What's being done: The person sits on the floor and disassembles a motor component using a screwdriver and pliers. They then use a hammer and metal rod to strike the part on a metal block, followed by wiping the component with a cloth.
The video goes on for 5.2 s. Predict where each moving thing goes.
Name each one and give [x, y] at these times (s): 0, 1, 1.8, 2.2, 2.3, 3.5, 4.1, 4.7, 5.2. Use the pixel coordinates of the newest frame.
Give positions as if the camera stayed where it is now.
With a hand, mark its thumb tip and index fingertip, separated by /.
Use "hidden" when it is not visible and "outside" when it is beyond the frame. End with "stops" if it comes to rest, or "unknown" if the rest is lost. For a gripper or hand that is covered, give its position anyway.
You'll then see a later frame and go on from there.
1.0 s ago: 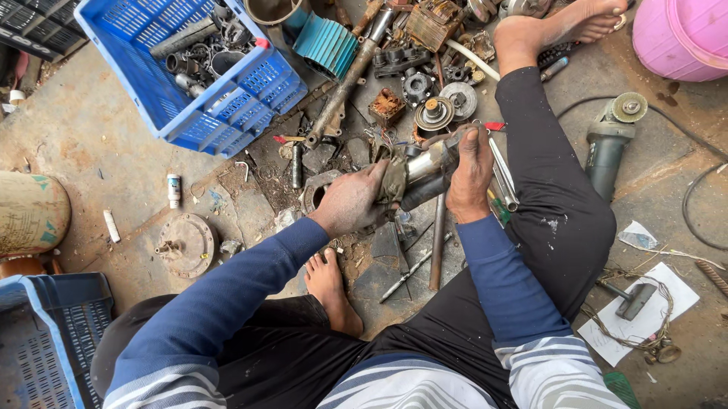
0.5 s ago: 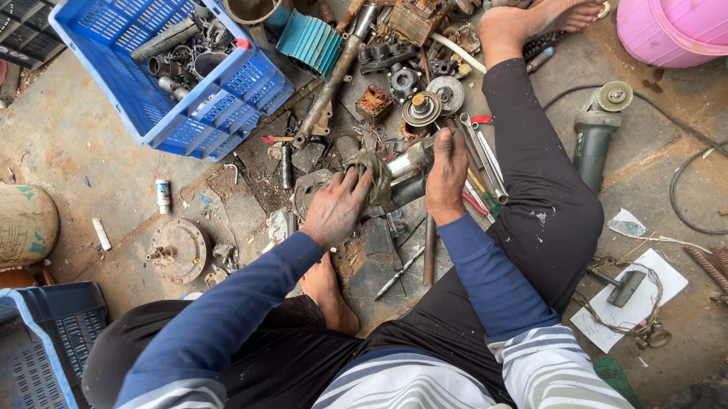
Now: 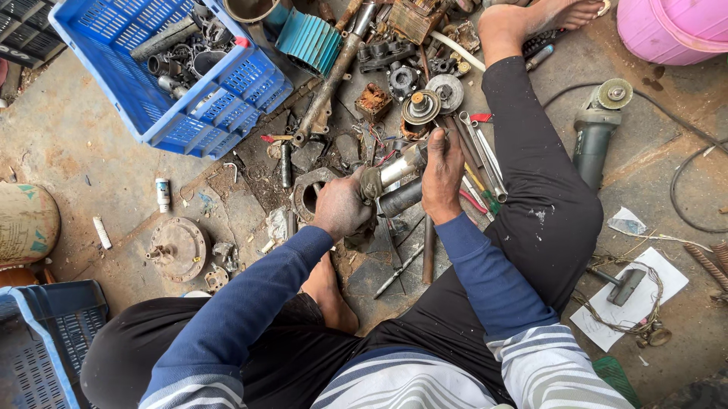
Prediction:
metal shock absorber with side reservoir: [398, 178] [382, 173] [365, 164] [371, 172] [371, 173] [366, 145] [364, 147] [361, 145] [370, 148]
olive green patterned cloth: [364, 204] [344, 235] [301, 212] [301, 229] [301, 231] [312, 206] [310, 208] [312, 208] [324, 177]
left hand: [368, 205]/[366, 170] [356, 209]/[353, 193] [319, 204]/[319, 181] [328, 208]/[326, 192] [328, 208]/[327, 194] [338, 182]/[329, 172] [336, 183]/[326, 174] [336, 184]/[329, 170] [341, 186]/[325, 162]
right hand: [441, 129]/[430, 146] [420, 131]/[403, 120] [409, 149]/[400, 120] [409, 155]/[404, 131] [410, 155]/[405, 131] [426, 125]/[412, 149] [425, 124]/[411, 148] [426, 124]/[412, 147] [414, 135]/[396, 144]

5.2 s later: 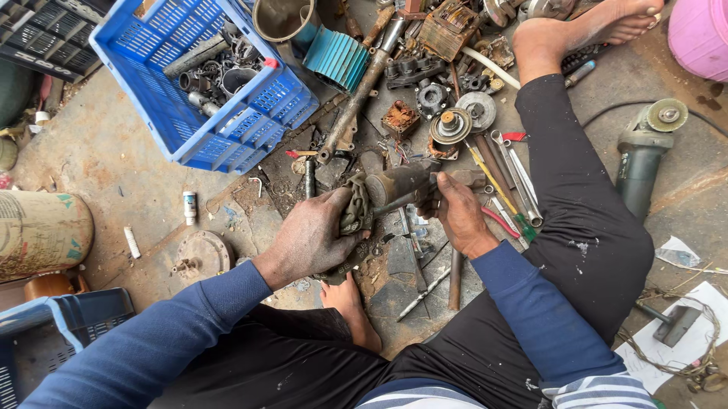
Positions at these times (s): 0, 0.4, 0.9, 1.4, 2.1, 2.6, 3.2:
metal shock absorber with side reservoir: [396, 191] [389, 190] [385, 189] [383, 189] [373, 188] [357, 218] [328, 226]
olive green patterned cloth: [348, 227] [342, 228] [338, 236] [336, 238] [322, 245] [319, 272] [314, 275]
left hand: [366, 237]/[349, 211] [361, 235]/[347, 206] [360, 233]/[343, 209] [358, 232]/[339, 208] [349, 228]/[328, 213] [347, 249]/[330, 242] [317, 255]/[297, 243]
right hand: [443, 174]/[422, 181] [441, 175]/[420, 179] [437, 176]/[416, 187] [440, 175]/[420, 185] [438, 176]/[419, 188] [397, 196]/[393, 208] [380, 217]/[379, 210]

